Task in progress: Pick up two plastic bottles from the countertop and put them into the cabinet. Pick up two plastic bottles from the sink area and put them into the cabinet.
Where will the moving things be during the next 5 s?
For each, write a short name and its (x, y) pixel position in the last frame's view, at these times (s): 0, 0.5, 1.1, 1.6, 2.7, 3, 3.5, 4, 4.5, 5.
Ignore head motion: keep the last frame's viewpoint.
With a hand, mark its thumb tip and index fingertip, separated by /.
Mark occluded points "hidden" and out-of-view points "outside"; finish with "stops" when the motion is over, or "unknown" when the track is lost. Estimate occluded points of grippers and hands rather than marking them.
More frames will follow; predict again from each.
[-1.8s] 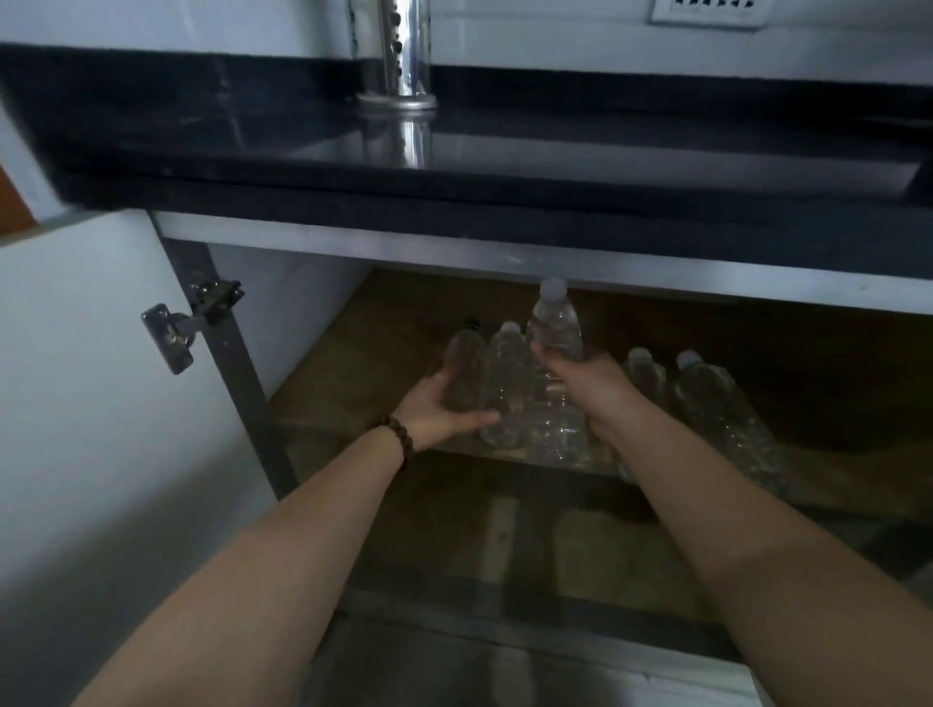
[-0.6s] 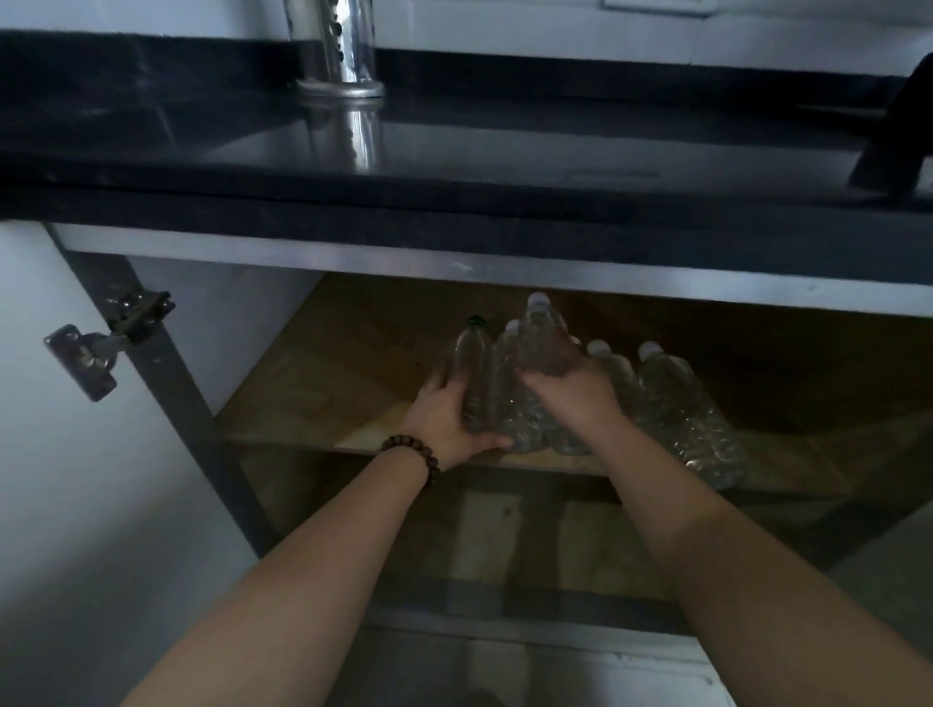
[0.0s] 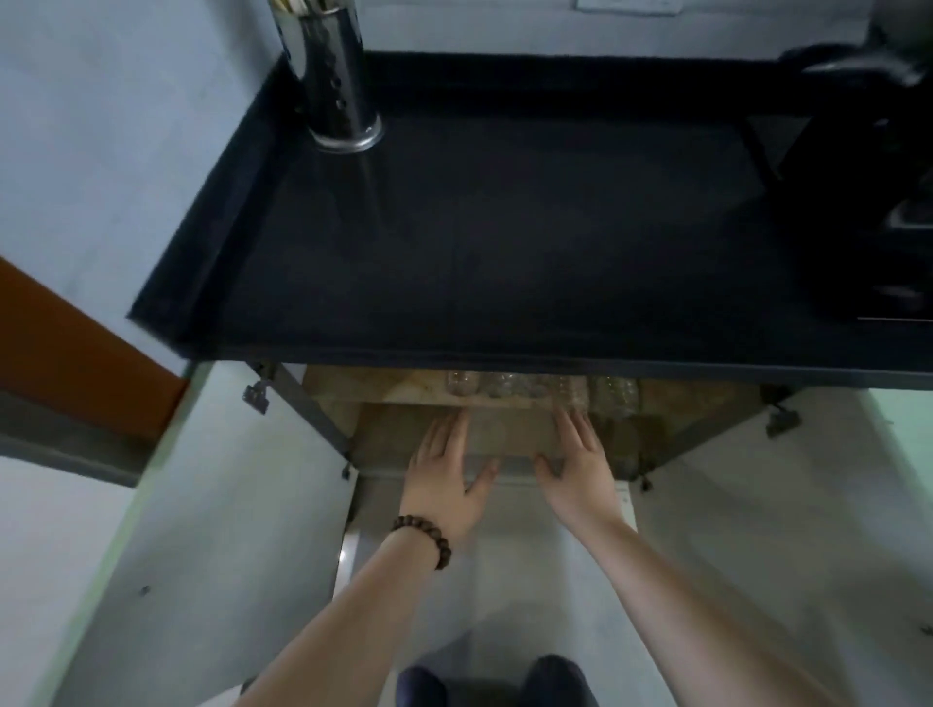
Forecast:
left hand: (492, 455)/(458, 407) (593, 574)/(550, 465) outside unknown
right hand: (534, 449)/(561, 400) (684, 588)/(731, 530) outside unknown

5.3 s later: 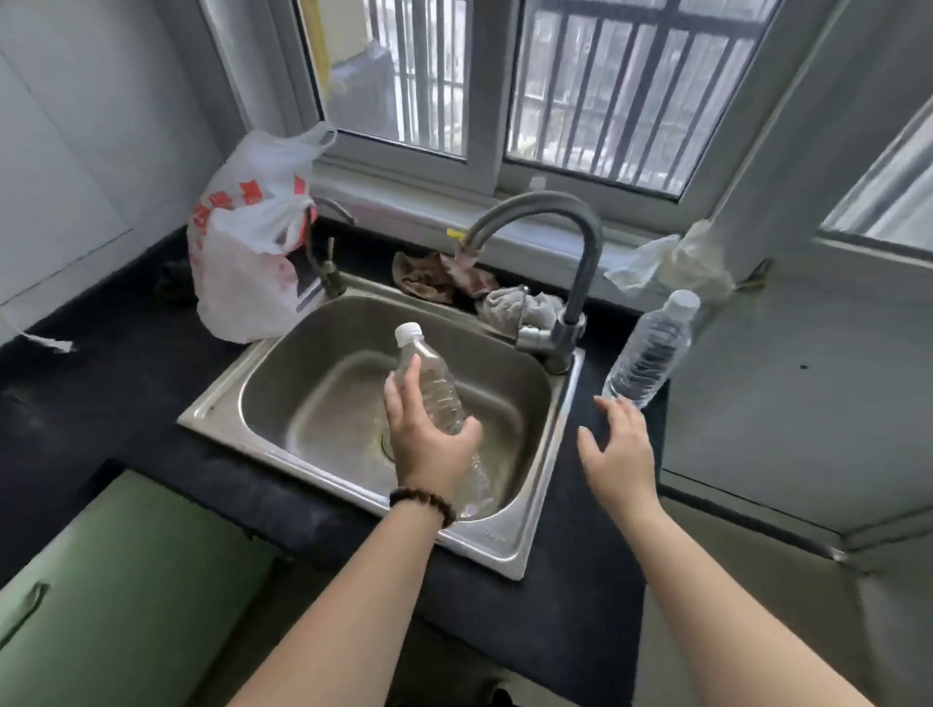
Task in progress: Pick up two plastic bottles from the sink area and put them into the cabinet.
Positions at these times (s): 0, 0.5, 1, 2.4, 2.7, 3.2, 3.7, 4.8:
slim clear bottle with white cap: (442, 415) (504, 406) (450, 449) hidden hidden hidden hidden hidden
wide clear bottle with white cap: (647, 353) (649, 355) (597, 380) hidden hidden hidden hidden hidden
left hand: (472, 422)/(424, 354) (538, 409)/(509, 342) (483, 448)/(437, 384) unknown
right hand: (583, 428)/(597, 398) (616, 354)/(691, 323) (571, 380)/(603, 351) unknown

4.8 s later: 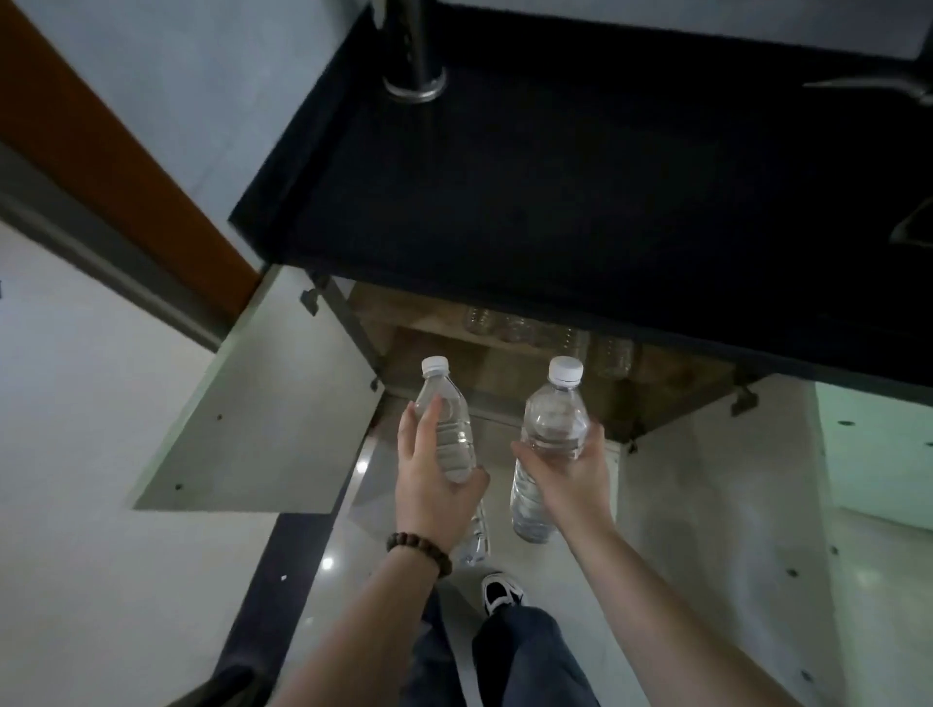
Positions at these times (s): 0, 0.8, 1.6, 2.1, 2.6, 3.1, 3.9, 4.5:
clear plastic bottle with white cap: (574, 343) (574, 343) (574, 343) (574, 343) (574, 343) (574, 343) (643, 341) (644, 347)
clear plastic bottle with white cap: (615, 356) (615, 356) (615, 356) (615, 356) (595, 350) (644, 356) (595, 408) (595, 408)
slim clear bottle with white cap: (452, 455) (472, 385) (453, 298) (454, 308) (460, 303) (471, 299) (486, 298) (487, 298)
wide clear bottle with white cap: (550, 449) (545, 389) (575, 301) (579, 302) (580, 300) (580, 300) (580, 300) (615, 324)
left hand: (481, 470)/(442, 398) (488, 399)/(470, 351) (479, 291)/(471, 274) (465, 284)/(463, 280) (471, 337)/(464, 301) (478, 333)/(476, 297) (497, 336)/(497, 300) (497, 335)/(494, 301)
right hand: (513, 445)/(555, 426) (513, 385)/(547, 373) (571, 285)/(567, 292) (548, 290)/(561, 278) (590, 366)/(597, 339) (654, 366)/(660, 340) (627, 358)/(647, 343) (591, 350)/(608, 324)

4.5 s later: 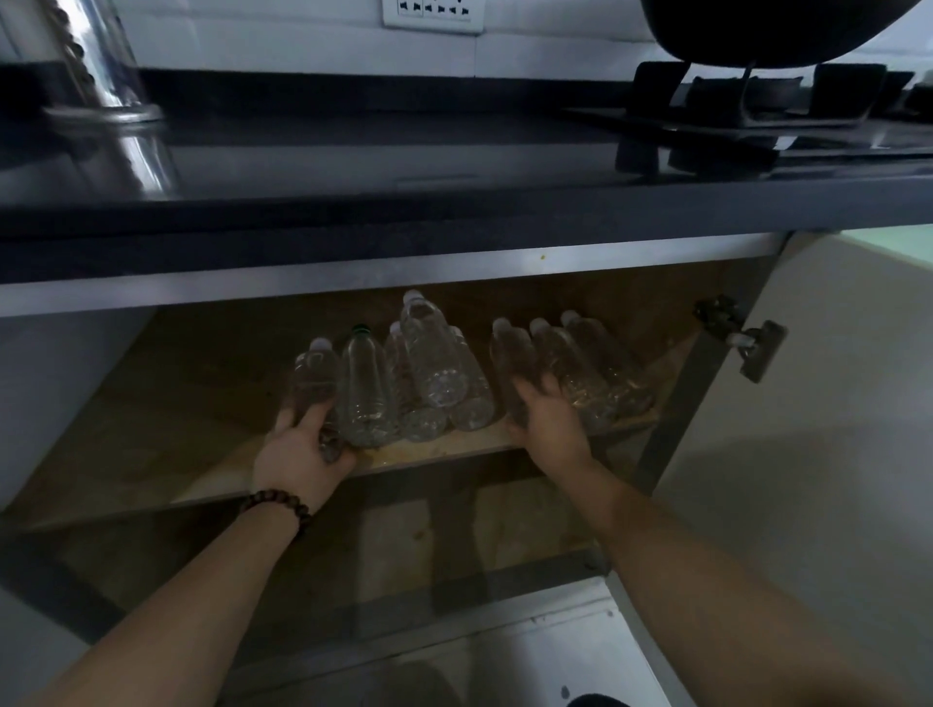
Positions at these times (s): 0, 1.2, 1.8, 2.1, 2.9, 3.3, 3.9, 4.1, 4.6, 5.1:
clear plastic bottle with green cap: (366, 389) (366, 389) (366, 389) (366, 389) (366, 389) (366, 389) (366, 389) (366, 389) (388, 367) (508, 339)
clear plastic bottle with white cap: (432, 350) (432, 350) (437, 346) (457, 374) (469, 369) (468, 368) (481, 361) stops
clear plastic bottle with white cap: (469, 391) (469, 391) (497, 378) (513, 371) (515, 360) stops
clear plastic bottle with white cap: (573, 375) (591, 334) (592, 334) (592, 334) (592, 334) (592, 334) (604, 328) stops
slim clear bottle with white cap: (316, 394) (315, 392) (310, 393) (313, 392) (320, 389) (335, 381) (553, 329) (553, 336) (556, 344) (557, 343)
wide clear bottle with white cap: (519, 370) (560, 369) (556, 366) (556, 366) (556, 366) (556, 366) hidden hidden hidden hidden
left hand: (354, 451)/(331, 397) (353, 453)/(330, 397) (356, 449)/(331, 394) (356, 449)/(331, 395) (361, 444)/(340, 387) (366, 417)/(335, 377) (582, 387)/(571, 340) (603, 379)/(591, 321) (409, 390)/(391, 370) (539, 358)/(520, 342)
right hand: (507, 416)/(511, 368) (575, 422)/(573, 379) (427, 390)/(437, 344) (518, 413)/(518, 373) (466, 422)/(464, 368) (460, 426)/(464, 365) (591, 391)/(579, 345) (593, 390)/(581, 345) (560, 395)/(565, 345) (565, 394)/(568, 346)

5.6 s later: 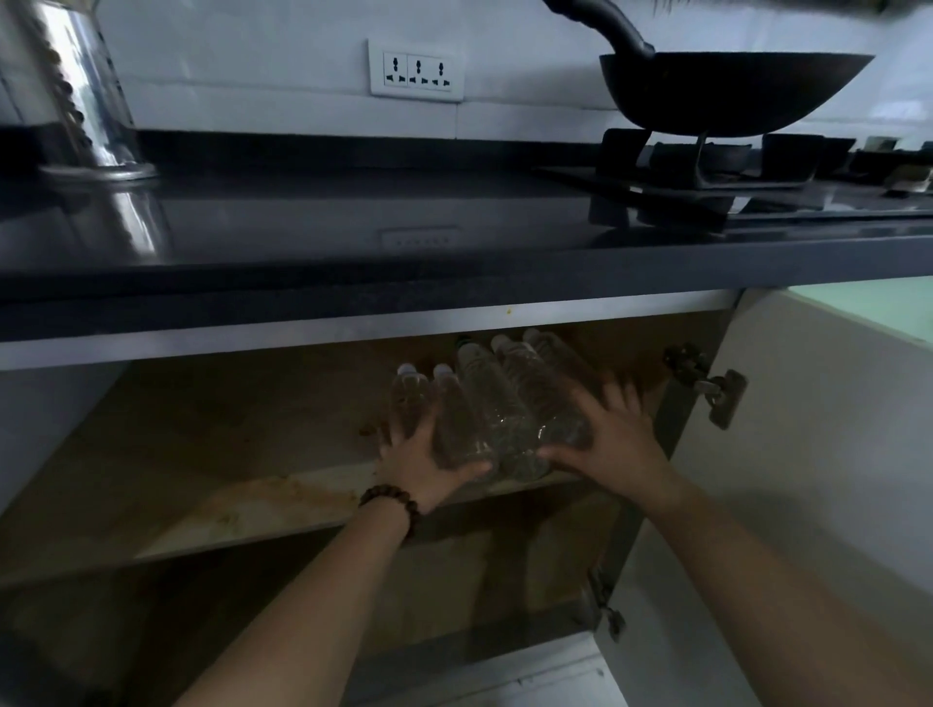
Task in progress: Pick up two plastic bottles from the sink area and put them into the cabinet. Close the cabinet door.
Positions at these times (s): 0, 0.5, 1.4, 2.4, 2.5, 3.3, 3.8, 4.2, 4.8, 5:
left hand: (492, 460)/(439, 392) (482, 466)/(446, 421) (473, 464)/(444, 418) (470, 467)/(441, 416) (467, 465)/(442, 414) (418, 445)/(368, 408) outside unknown
right hand: (537, 446)/(564, 367) (527, 423)/(564, 378) (494, 446)/(548, 417) (532, 390)/(589, 411) (534, 390)/(590, 410) (538, 370)/(595, 366) (480, 168)/(537, 218) outside/(258, 288) unknown

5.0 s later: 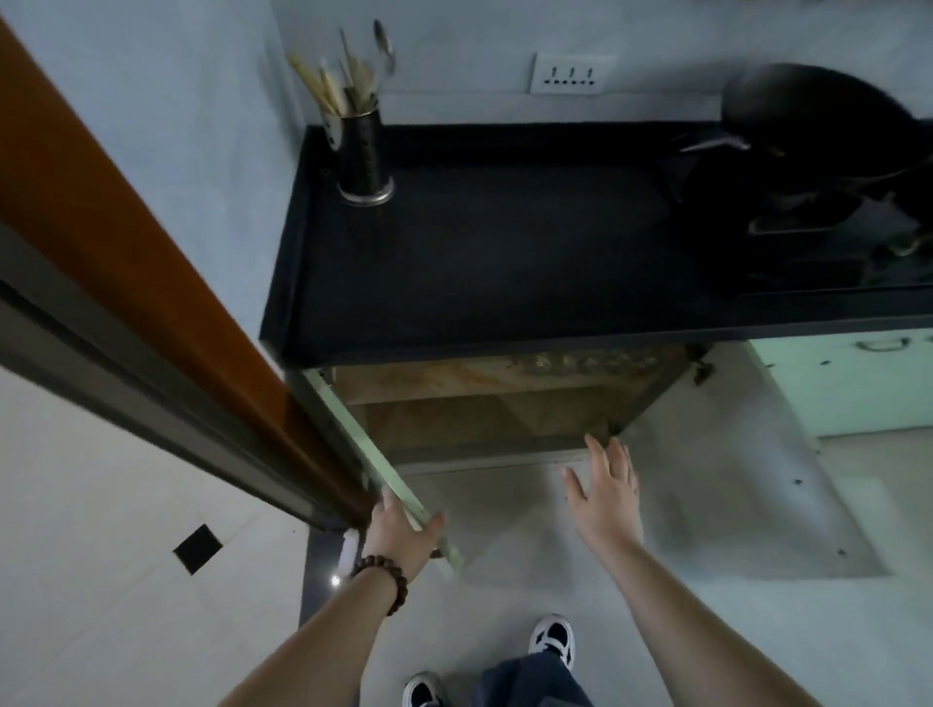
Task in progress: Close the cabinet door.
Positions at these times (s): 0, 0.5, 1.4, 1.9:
pale green left-hinged cabinet door: (382, 469) (409, 437) (424, 431) (422, 405)
pale green right-hinged cabinet door: (744, 466) (744, 466) (657, 413) (617, 394)
left hand: (447, 509)/(402, 489) (503, 440)/(450, 453) (517, 453)/(462, 431) (501, 408)/(446, 379)
right hand: (566, 465)/(591, 434) (778, 447)/(820, 415) (623, 456)/(675, 399) (562, 385)/(633, 362)

